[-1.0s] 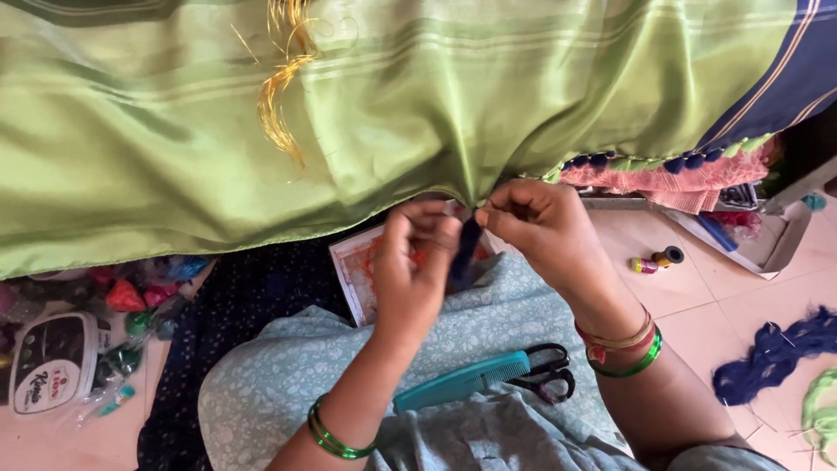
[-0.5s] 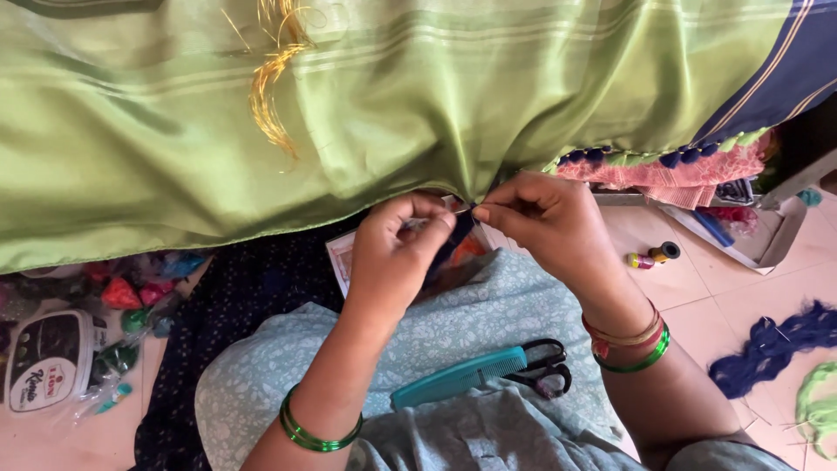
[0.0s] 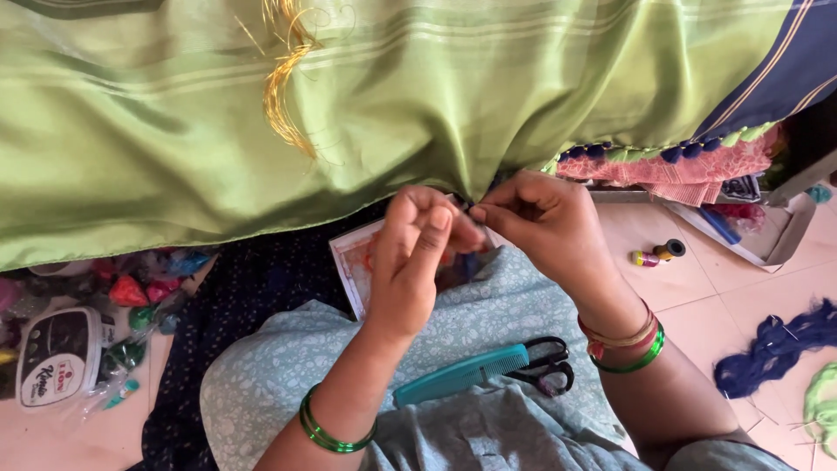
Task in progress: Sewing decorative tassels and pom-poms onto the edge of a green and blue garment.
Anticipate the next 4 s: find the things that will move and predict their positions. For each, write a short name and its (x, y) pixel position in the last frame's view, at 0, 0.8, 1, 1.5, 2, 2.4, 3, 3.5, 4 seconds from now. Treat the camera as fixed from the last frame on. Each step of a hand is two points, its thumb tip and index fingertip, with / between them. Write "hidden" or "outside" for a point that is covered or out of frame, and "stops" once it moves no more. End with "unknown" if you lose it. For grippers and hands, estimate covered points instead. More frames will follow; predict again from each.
green and blue silk saree: (408, 105) (413, 108) (414, 106) (424, 107) (417, 106) (412, 105) (422, 102) (434, 105) (426, 106)
navy blue thread tassel: (464, 256) (457, 249) (454, 247) (449, 242) (451, 241) (452, 241) (454, 241) (475, 239) (459, 239)
left hand: (449, 215)/(455, 219) (474, 234)/(467, 233) (480, 235)/(473, 234) (479, 233)/(478, 227) (463, 226)/(459, 224) (469, 236)/(466, 233) (483, 244)/(475, 233) (456, 222)/(465, 197) (447, 204)/(441, 207)
right hand: (484, 212)/(490, 211) (485, 214)/(494, 206) (482, 212)/(500, 208) (508, 221)/(488, 209) (489, 227)/(470, 208) (493, 218)/(493, 207) (486, 223)/(490, 214) (508, 210)/(505, 200) (519, 223)/(488, 212)

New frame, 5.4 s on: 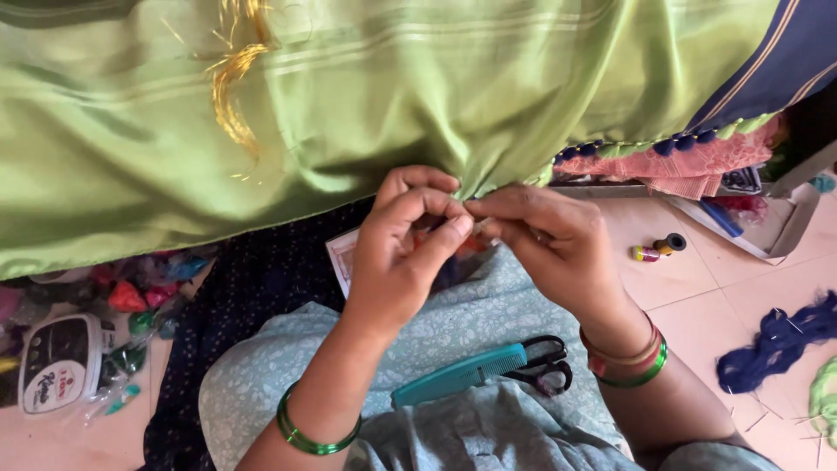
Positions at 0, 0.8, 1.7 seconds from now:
navy blue thread tassel: (449, 264) (476, 249) (440, 242)
short gold tying thread: (468, 220) (470, 224) (437, 180)
left hand: (466, 226)/(462, 224) (437, 206)/(430, 214) (427, 189)/(423, 187)
right hand: (493, 230)/(480, 208) (503, 219)/(507, 219) (588, 422)/(563, 400)

